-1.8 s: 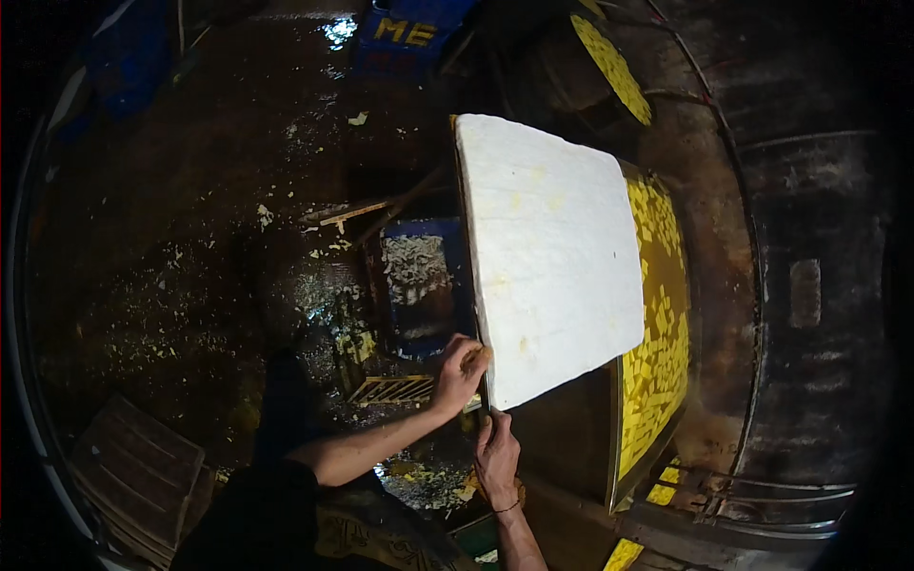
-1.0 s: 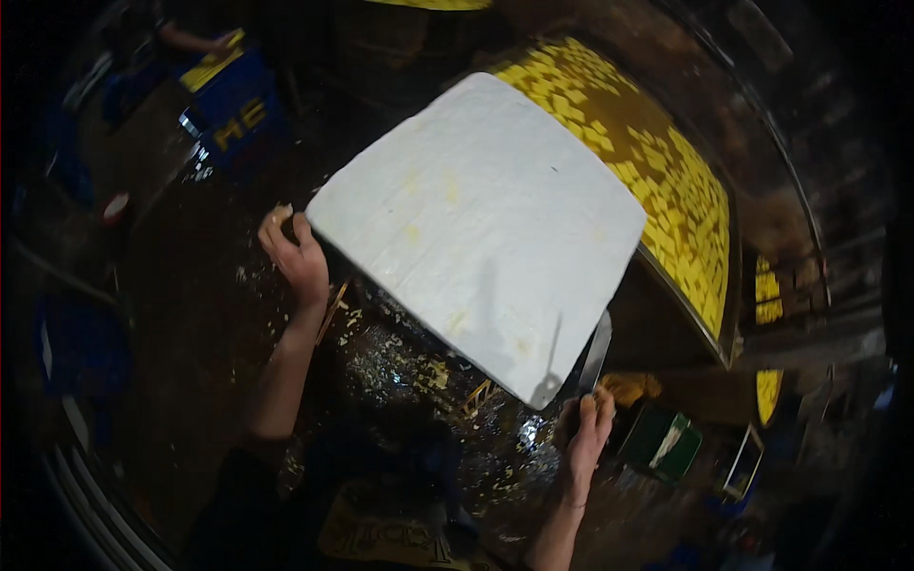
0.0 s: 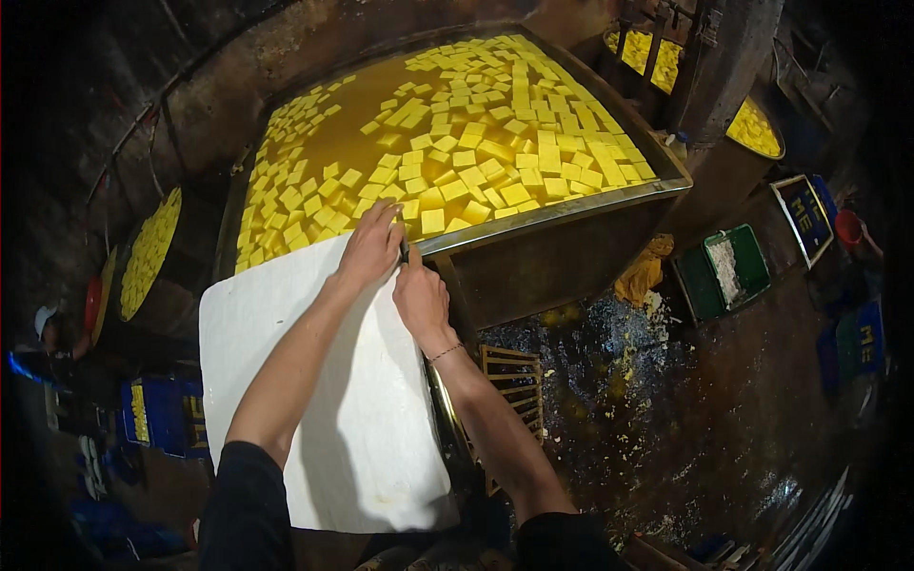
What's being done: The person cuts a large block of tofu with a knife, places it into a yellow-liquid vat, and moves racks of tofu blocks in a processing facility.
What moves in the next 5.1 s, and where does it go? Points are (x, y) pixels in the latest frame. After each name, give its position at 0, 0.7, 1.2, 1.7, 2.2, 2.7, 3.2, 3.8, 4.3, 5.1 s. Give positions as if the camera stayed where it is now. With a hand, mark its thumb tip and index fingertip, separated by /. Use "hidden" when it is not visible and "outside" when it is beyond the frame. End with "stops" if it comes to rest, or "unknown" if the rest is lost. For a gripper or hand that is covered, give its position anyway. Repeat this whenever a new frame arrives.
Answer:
black-handled knife: (407, 246) (443, 420) (477, 491) outside (292, 529) (203, 353) (210, 334) (244, 496) outside outside
yellow slatted cutting guide with ragged end: (325, 471) (325, 471) (325, 471) (325, 471) (325, 471) (325, 471) (325, 471) (325, 471) (325, 471) (356, 495)
left hand: (398, 226)/(396, 208) (433, 377)/(421, 369) (473, 482)/(461, 474) (287, 541)/(298, 535) (322, 476)/(324, 469) (217, 339)/(224, 322) (227, 300)/(236, 288) (228, 452)/(235, 448) (335, 537)/(336, 552) (355, 508)/(354, 506)
right hand: (406, 269)/(414, 253) (441, 454)/(451, 428) (487, 515)/(482, 495) outside (300, 560)/(307, 540) (203, 362)/(208, 357) (211, 346)/(213, 340) (244, 511)/(243, 501) outside outside

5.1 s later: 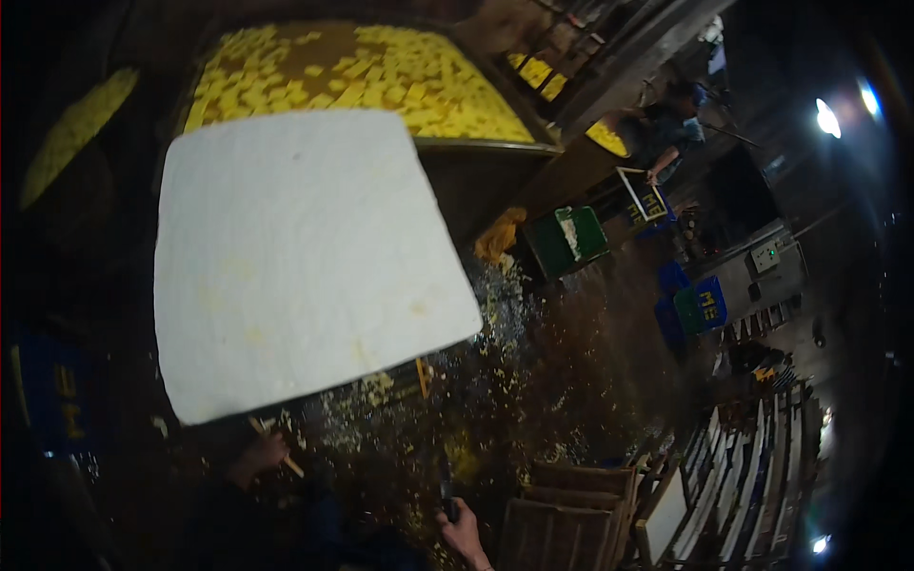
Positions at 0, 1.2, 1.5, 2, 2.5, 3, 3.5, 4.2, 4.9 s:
black-handled knife: (446, 488) (525, 274) (507, 283) (466, 269) (464, 264) (478, 261) (497, 249) (431, 155) (478, 282)
yellow slatted cutting guide with ragged end: (274, 445) (321, 273) (324, 252) (297, 239) (296, 242) (290, 249) (281, 259) (303, 231) (303, 231)
left hand: (281, 457)/(279, 455) (170, 401)/(170, 390) (187, 311)/(184, 303) (181, 294)/(171, 282) (180, 291)/(170, 277) (201, 431)/(200, 429) (219, 428)/(198, 427) (347, 257)/(322, 220) (320, 276)/(291, 223)
right hand: (436, 513)/(446, 505) (515, 302)/(503, 312) (485, 326)/(482, 313) (455, 305)/(458, 297) (452, 299)/(454, 292) (453, 298)/(453, 289) (490, 291)/(498, 267) (428, 154)/(426, 153) (465, 283)/(468, 280)

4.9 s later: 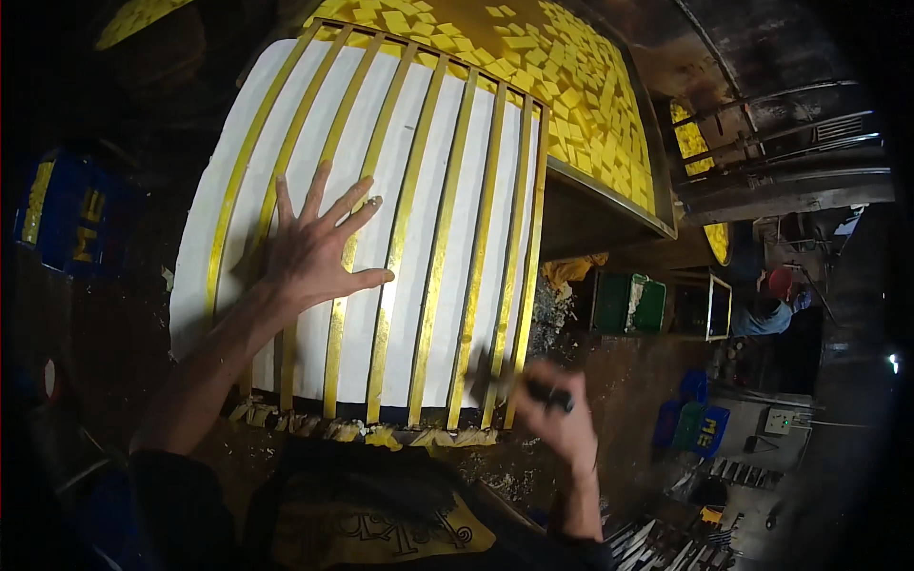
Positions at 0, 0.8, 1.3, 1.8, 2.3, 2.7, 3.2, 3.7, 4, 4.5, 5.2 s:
black-handled knife: (526, 385) (506, 332) (516, 92) (483, 83) (395, 379) (414, 109) (390, 29) (289, 246) (362, 38) (268, 78) (210, 404)
left hand: (377, 282)/(372, 209) (388, 285)/(373, 209) (400, 294)/(388, 218) (397, 289)/(385, 213) (360, 230)/(350, 179) (271, 163)/(273, 126) (281, 162)/(285, 123) (267, 162)/(270, 125) (277, 166)/(281, 130) (268, 160)/(271, 125) (203, 366)/(169, 288)
right hand: (514, 379)/(519, 377) (483, 328)/(490, 329) (487, 99)/(497, 98) (452, 88)/(469, 97) (378, 374)/(388, 368) (398, 127)/(405, 123) (379, 39)/(390, 40) (260, 232)/(274, 230) (336, 49)/(343, 47) (251, 79)/(265, 83) (204, 398)/(208, 394)

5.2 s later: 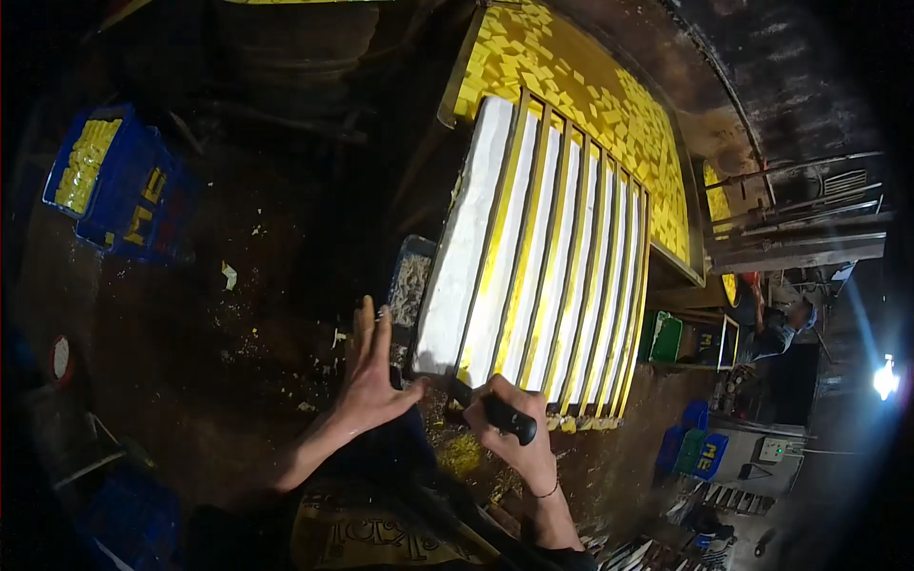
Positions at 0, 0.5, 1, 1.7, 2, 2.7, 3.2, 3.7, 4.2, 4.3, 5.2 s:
black-handled knife: (493, 410) (629, 152) (719, 125) (360, 344) (414, 343) (567, 368) (750, 309) (663, 215) (626, 190) stops
yellow slatted cutting guide with ragged end: (560, 260) (550, 270) (578, 238) (382, 338) (413, 370) hidden hidden hidden hidden hidden hidden
yellow slatted cutting guide with narrower gaps: hidden hidden hidden hidden hidden (565, 352) (671, 321) (567, 245) (518, 260) stops
left hand: (423, 381)/(385, 307) (464, 427)/(459, 410) (436, 437)/(435, 423) (378, 539)/(367, 540) (385, 546)/(374, 548) (466, 496)/(450, 490) (634, 413)/(624, 406) (589, 388)/(575, 375) (546, 392)/(533, 397) stops
right hand: (479, 406)/(491, 402) (616, 164)/(613, 151) (701, 135)/(698, 130) (358, 347)/(371, 345) (406, 353)/(417, 355) (560, 372)/(561, 373) (752, 308)/(738, 299) (658, 223)/(653, 224) (620, 208)/(612, 197) stops

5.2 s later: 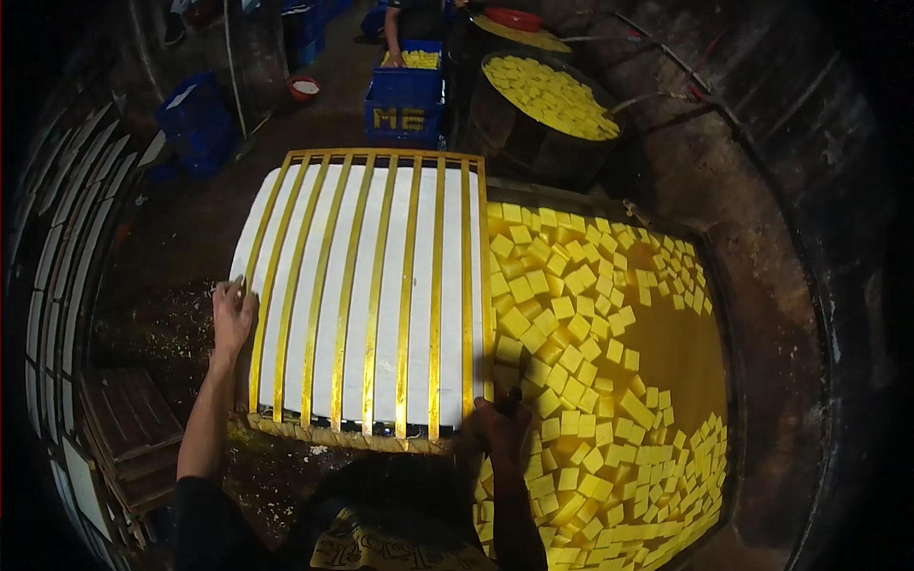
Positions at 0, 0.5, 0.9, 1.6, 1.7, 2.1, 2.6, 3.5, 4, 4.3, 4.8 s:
black-handled knife: (508, 405) (531, 402) (530, 399) (496, 438) (449, 462) (484, 240) (478, 223) (451, 213) (438, 147) (410, 404) (398, 221)
left hand: (250, 296)/(242, 282) (250, 404)/(249, 399) (250, 404)/(252, 400) (298, 421)/(294, 406) (357, 443)/(358, 430) (382, 315)/(375, 284) (373, 313)/(362, 264) (374, 312)/(363, 265) (383, 310)/(375, 262) (372, 301)/(364, 259) (273, 250)/(271, 220)
right hand: (484, 402)/(492, 394) (498, 400)/(510, 380) (501, 398)/(515, 376) (523, 429)/(509, 424) (470, 453)/(454, 447) (484, 237)/(481, 241) (469, 227)/(478, 232) (441, 221)/(449, 229) (424, 153)/(431, 157) (405, 405)/(410, 394) (382, 221)/(392, 230)

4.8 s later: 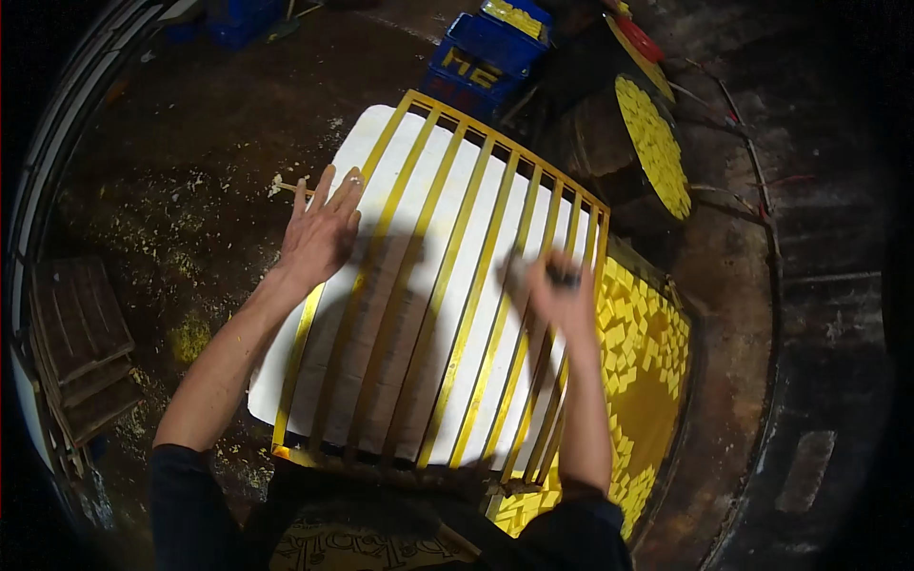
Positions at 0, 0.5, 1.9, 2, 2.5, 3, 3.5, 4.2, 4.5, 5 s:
black-handled knife: (550, 274) (560, 165) (491, 306) (473, 229) (387, 467) (458, 148) (413, 139) (293, 436) (285, 506) (330, 466)
yellow slatted cutting guide with narrower gaps: (443, 288) (443, 288) (443, 288) (443, 288) (443, 288) (443, 288) (443, 288) (443, 288) (443, 288) (457, 314)
left hand: (350, 218)/(361, 177) (370, 215)/(376, 180) stops
right hand: (533, 265)/(535, 276) (542, 151)/(551, 152) (438, 337)/(447, 331) (450, 266)/(460, 262) (377, 472)/(381, 464) (430, 145)/(440, 155) (396, 138)/(407, 146) (278, 426)/(291, 424) (271, 497)/(277, 489) (325, 444)/(332, 442)

